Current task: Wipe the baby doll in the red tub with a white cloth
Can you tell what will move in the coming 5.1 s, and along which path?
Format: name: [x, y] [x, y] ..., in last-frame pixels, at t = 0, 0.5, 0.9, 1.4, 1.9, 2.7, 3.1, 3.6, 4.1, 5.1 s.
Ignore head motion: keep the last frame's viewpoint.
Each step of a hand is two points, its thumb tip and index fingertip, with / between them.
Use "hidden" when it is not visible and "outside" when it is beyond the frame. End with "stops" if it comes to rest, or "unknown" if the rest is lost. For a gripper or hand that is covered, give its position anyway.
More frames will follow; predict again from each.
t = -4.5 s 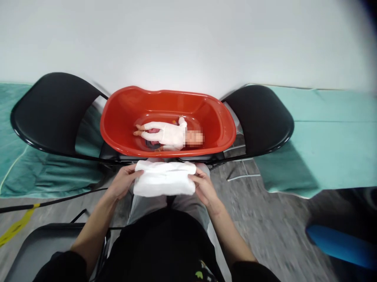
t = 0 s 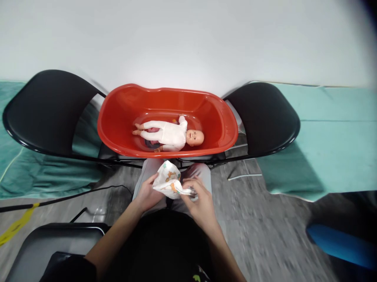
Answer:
white diaper-like cloth with cartoon print: [169, 181] [171, 186] [169, 183] [172, 188] [195, 175] [181, 185] [172, 178] [172, 176] [169, 177] [180, 191]
left hand: [161, 174]/[172, 173] [163, 189]/[172, 181] [166, 190]/[170, 179] [172, 193]/[175, 173] [174, 185]/[178, 178] unknown
right hand: [180, 192]/[181, 191] [178, 182]/[179, 174] [179, 198]/[178, 190] [179, 178]/[181, 181] [209, 175]/[208, 178] [208, 179]/[212, 173] [203, 183]/[202, 177] [202, 180]/[200, 174] [199, 179]/[198, 178] [187, 188]/[183, 190]

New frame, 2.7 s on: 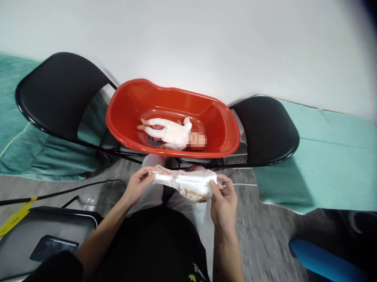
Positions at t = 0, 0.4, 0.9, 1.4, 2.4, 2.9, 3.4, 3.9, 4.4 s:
white diaper-like cloth with cartoon print: [184, 183] [177, 175] [176, 173] [174, 173] [184, 188] [186, 189] stops
right hand: [212, 180]/[216, 175] [206, 183]/[205, 178] [206, 181]/[204, 175] [203, 179]/[201, 178] [192, 186]/[188, 187] [192, 182]/[188, 183] [195, 178]/[190, 178] [195, 177]/[192, 173] [196, 177]/[192, 174]

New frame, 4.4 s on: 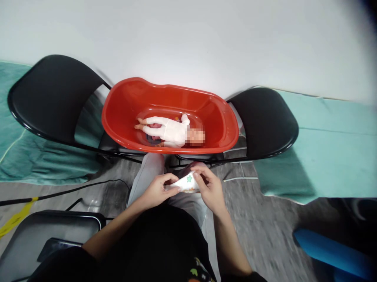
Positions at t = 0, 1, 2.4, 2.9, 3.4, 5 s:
white diaper-like cloth with cartoon print: [187, 183] [183, 189] [171, 184] [162, 182] [165, 176] [172, 177]
right hand: [194, 173]/[190, 171] [180, 183]/[178, 184] [191, 156]/[189, 155] [181, 173]/[177, 165] [189, 172]/[186, 167] [180, 179]/[182, 167]

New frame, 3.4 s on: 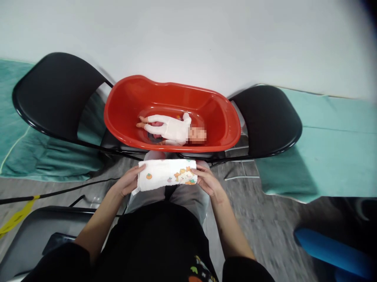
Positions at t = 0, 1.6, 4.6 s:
left hand: [148, 166]/[152, 167] [172, 175]/[173, 166] [161, 172]/[164, 171]
right hand: [191, 170]/[188, 165] [182, 176]/[184, 165] [178, 171]/[172, 170]

